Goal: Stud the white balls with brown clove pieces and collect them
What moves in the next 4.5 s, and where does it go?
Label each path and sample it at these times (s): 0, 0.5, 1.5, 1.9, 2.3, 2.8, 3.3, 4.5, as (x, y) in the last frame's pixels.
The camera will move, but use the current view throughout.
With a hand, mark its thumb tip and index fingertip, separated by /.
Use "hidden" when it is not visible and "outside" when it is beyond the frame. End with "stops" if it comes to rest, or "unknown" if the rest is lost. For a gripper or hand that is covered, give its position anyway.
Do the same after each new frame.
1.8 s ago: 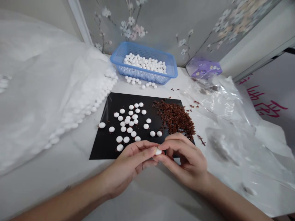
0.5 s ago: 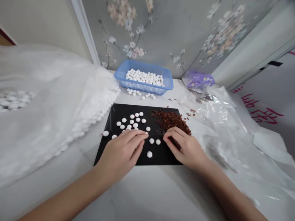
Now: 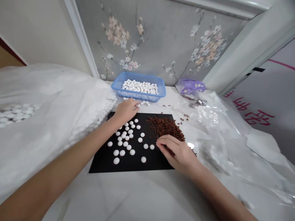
white ball: hidden (153, 123) (153, 157) (153, 156) (151, 154) (151, 154) (141, 141) hidden
brown clove piece: hidden hidden (157, 152) (154, 152) (153, 150) (152, 151) (144, 140) hidden
white ball: hidden hidden hidden hidden (117, 112) (117, 112) (117, 112) (127, 116)
left hand: (138, 107)/(139, 107) (153, 125)/(152, 121) (154, 156)/(156, 154) (153, 156)/(155, 154) (152, 154)/(154, 152) (152, 154)/(153, 153) (143, 143)/(142, 142) (130, 119)/(132, 116)
right hand: (162, 144)/(157, 146) (167, 143)/(162, 141) (162, 152)/(158, 152) (160, 153)/(156, 153) (157, 156)/(154, 151) (155, 157)/(152, 154) (162, 142)/(153, 136) (164, 142)/(161, 142)

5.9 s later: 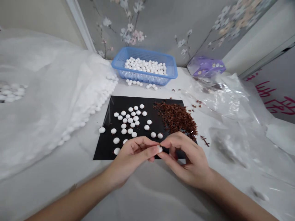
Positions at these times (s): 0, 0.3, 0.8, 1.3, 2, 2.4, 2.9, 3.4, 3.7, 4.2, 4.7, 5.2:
white ball: (159, 149) (159, 149) (157, 147) (143, 130) (143, 134) (143, 134) (143, 134) hidden hidden hidden hidden hidden
white ball: hidden hidden hidden hidden hidden (155, 87) (165, 103) (162, 144) (160, 138) (163, 142) stops
brown clove piece: hidden hidden hidden hidden hidden hidden hidden (170, 130) (170, 131) (169, 134) (167, 140) (164, 138)
left hand: (161, 148)/(160, 151) (160, 147)/(159, 150) (158, 145)/(159, 148) (145, 132)/(143, 132) (142, 108)/(141, 110) (155, 88)/(156, 87) (166, 104)/(166, 103) (165, 145)/(165, 139) (163, 141)/(162, 136) (165, 143)/(167, 139) (166, 146)/(162, 146) (164, 143)/(161, 147)
right hand: (163, 153)/(163, 148) (162, 151)/(161, 148) (161, 151)/(159, 149) (174, 126)/(174, 125) (174, 128)/(172, 129) (178, 127)/(179, 125) (178, 128)/(174, 125) (175, 131)/(171, 129) (179, 134)/(173, 120) (175, 136)/(171, 135) (171, 141)/(170, 141) (166, 146)/(166, 140)

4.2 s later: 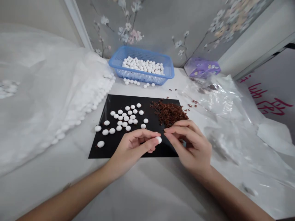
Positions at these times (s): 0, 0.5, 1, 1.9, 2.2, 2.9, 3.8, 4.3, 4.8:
white ball: (159, 140) (160, 143) (159, 141) (157, 140) (159, 142) (146, 127) hidden hidden hidden
brown clove piece: (164, 132) (162, 139) (159, 137) (156, 138) (160, 139) hidden hidden hidden hidden
left hand: (161, 141)/(162, 137) (161, 144)/(157, 144) (159, 142)/(157, 145) (158, 140)/(155, 142) (160, 142)/(156, 144) (145, 126)/(145, 128) (144, 85)/(146, 86) (158, 131)/(156, 127) (156, 136)/(158, 135)
right hand: (170, 135)/(166, 134) (166, 139)/(165, 139) (161, 144)/(161, 138) (160, 143)/(157, 140) (170, 130)/(166, 121) (168, 124)/(165, 125) (171, 124)/(167, 122) (173, 126)/(169, 125) (171, 127)/(167, 127)

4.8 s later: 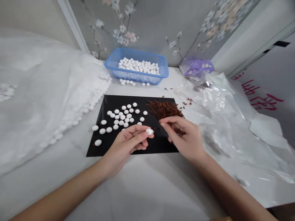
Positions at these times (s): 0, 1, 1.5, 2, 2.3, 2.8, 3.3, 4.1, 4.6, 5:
white ball: (149, 132) (153, 137) (151, 137) (139, 125) (138, 126) (139, 129) (139, 129) hidden hidden hidden
brown clove piece: (160, 123) (153, 133) (151, 135) (142, 124) (140, 127) hidden hidden hidden hidden hidden
brown clove piece: hidden hidden hidden hidden hidden hidden hidden (157, 128) (157, 131) (154, 133)
left hand: (150, 133)/(152, 132) (154, 138)/(154, 139) (152, 138)/(151, 140) (141, 127)/(140, 126) (139, 131)/(140, 125) (121, 86)/(123, 86) (126, 84)/(126, 83) (151, 134)/(150, 133) (155, 138)/(152, 137) (154, 139)/(153, 138)
right hand: (164, 124)/(161, 124) (156, 141)/(155, 135) (155, 142)/(152, 139) (167, 124)/(163, 119) (163, 127)/(160, 129) (163, 126)/(160, 126) (162, 125)/(159, 124) (162, 131)/(157, 126) (161, 131)/(159, 132) (158, 133)/(156, 134)

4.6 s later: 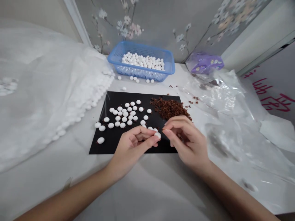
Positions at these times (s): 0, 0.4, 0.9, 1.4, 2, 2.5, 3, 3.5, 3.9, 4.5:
white ball: (158, 136) (157, 137) (155, 134) (155, 135) (155, 133) (154, 135) (154, 134) (143, 128) (138, 122) hidden
brown clove piece: (162, 130) (159, 133) (156, 130) (155, 132) (154, 129) (154, 133) (153, 131) (144, 127) hidden hidden
left hand: (159, 138)/(157, 136) (159, 139)/(157, 138) (156, 135)/(156, 136) (156, 137)/(156, 136) (155, 135)/(155, 134) (155, 136)/(155, 136) (156, 134)/(155, 135) (142, 130)/(142, 129) (136, 128)/(139, 122) (126, 88)/(126, 88)
right hand: (166, 131)/(164, 132) (163, 133)/(161, 134) (159, 137)/(158, 133) (159, 139)/(155, 136) (159, 137)/(156, 133) (160, 139)/(153, 135) (159, 138)/(154, 134) (170, 121)/(168, 115) (168, 122)/(164, 120) (170, 118)/(166, 119)

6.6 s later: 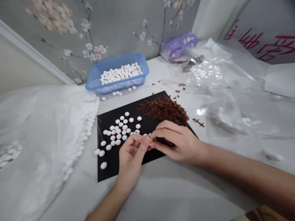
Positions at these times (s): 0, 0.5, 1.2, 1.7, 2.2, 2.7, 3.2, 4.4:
white ball: (150, 139) (135, 131) hidden hidden hidden hidden hidden hidden
brown clove piece: (150, 136) (137, 129) hidden hidden hidden hidden hidden hidden
white ball: hidden hidden hidden hidden (158, 137) (153, 136) (152, 137) (149, 137)
brown clove piece: hidden hidden hidden hidden (157, 124) (154, 130) (151, 132) (148, 134)
left hand: (148, 139)/(148, 143) (135, 134)/(135, 131) (120, 119)/(124, 114) (120, 95)/(120, 94) (156, 139)/(157, 134) (154, 141)/(155, 135) (153, 140)/(154, 135) (148, 137)/(151, 133)
right hand: (154, 144)/(152, 141) (160, 122)/(154, 117) (160, 121)/(158, 123) (158, 123)/(156, 125) (161, 125)/(159, 126) (158, 129)/(157, 132) (156, 133)/(154, 135) (153, 140)/(150, 138)

